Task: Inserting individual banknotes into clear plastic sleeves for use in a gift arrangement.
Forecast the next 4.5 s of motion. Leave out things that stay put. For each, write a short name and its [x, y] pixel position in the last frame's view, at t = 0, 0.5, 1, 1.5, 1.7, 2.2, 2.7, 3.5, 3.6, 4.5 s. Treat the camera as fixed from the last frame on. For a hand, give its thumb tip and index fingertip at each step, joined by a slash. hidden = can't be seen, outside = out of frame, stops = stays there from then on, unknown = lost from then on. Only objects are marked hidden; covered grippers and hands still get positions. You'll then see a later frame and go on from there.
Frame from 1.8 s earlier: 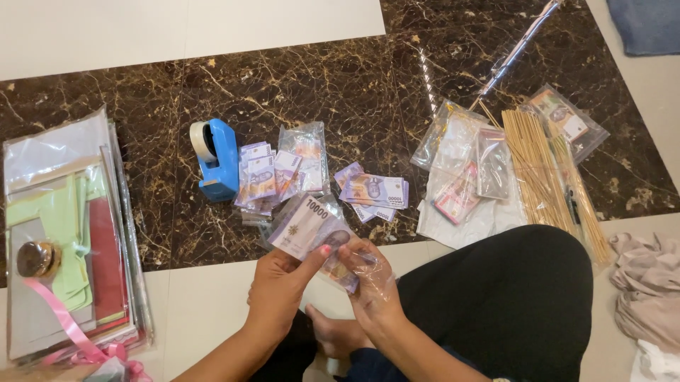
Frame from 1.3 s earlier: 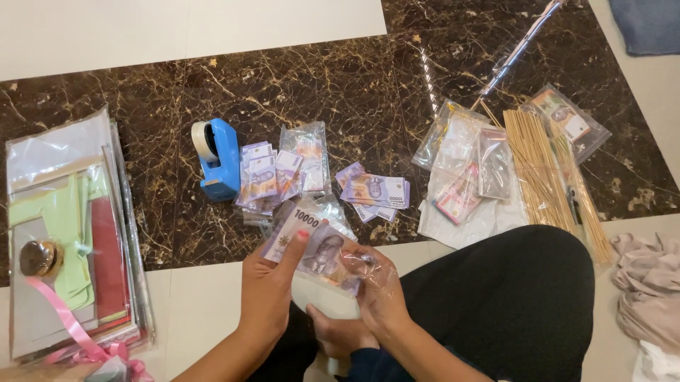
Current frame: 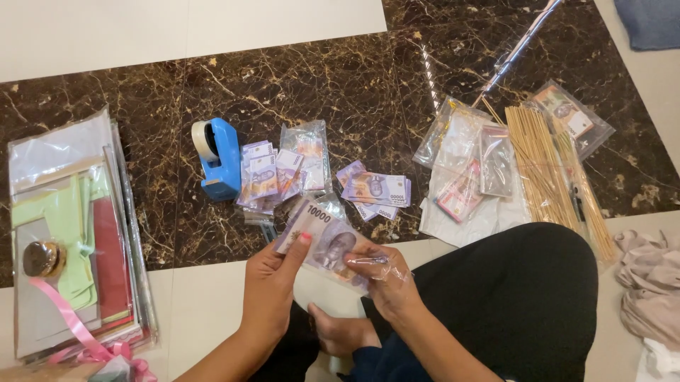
purple 10000 banknote: [329, 244] [343, 232] [345, 227] [343, 228] [343, 227] [348, 228] [347, 226] [326, 235] [325, 235] [339, 243]
clear plastic sleeve: [338, 249] [350, 239] [353, 236] [351, 238] [352, 237] [355, 235] [354, 234] [335, 240] [334, 240] [353, 246]
left hand: [306, 238]/[317, 227] [306, 237]/[306, 243] [305, 236]/[309, 238] [307, 237]/[304, 240] [307, 238]/[304, 238] [309, 240]/[309, 241] [308, 238]/[306, 241] [314, 242]/[313, 230] [312, 240]/[313, 231] [314, 240]/[319, 233]
right hand: [343, 260]/[348, 258] [357, 247]/[362, 246] [358, 242]/[357, 237] [363, 247]/[362, 233] [364, 251]/[360, 232] [369, 243]/[361, 220] [369, 241]/[361, 222] [358, 248]/[357, 246] stops

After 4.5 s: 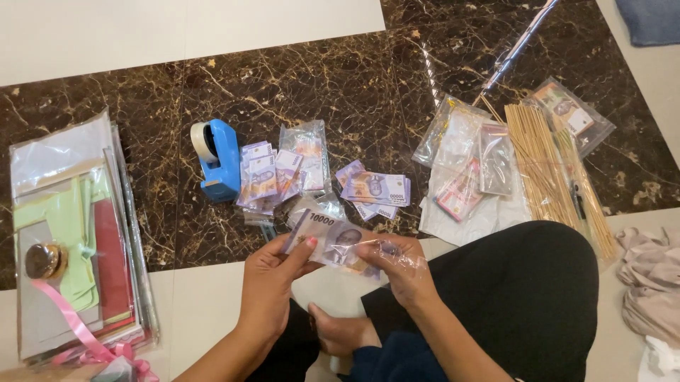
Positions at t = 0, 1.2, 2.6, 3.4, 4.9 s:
purple 10000 banknote: [337, 243] [342, 234] [359, 259] [353, 265] [347, 252]
clear plastic sleeve: [351, 246] [354, 239] [364, 258] [360, 263] [352, 249]
left hand: [312, 241]/[316, 233] [309, 242]/[308, 244] [325, 249]/[324, 239] [338, 263]/[326, 227] [323, 250]/[318, 226]
right hand: [357, 251]/[357, 247] [366, 245]/[364, 239] [415, 258]/[415, 241] [378, 270]/[390, 204] [405, 236]/[421, 192]

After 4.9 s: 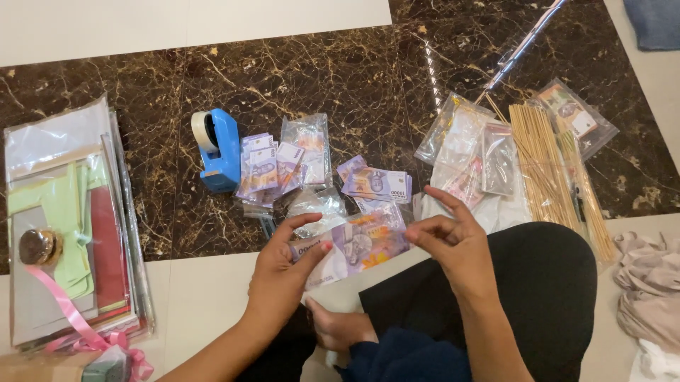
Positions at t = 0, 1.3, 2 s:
purple 10000 banknote: [351, 247] [337, 231] [313, 197]
clear plastic sleeve: [356, 245] [344, 228] [313, 199]
left hand: [327, 245]/[323, 220] [288, 235]/[297, 223] [281, 241]/[285, 230]
right hand: [410, 234]/[427, 190] [384, 225]/[405, 207] [323, 211]/[318, 194]

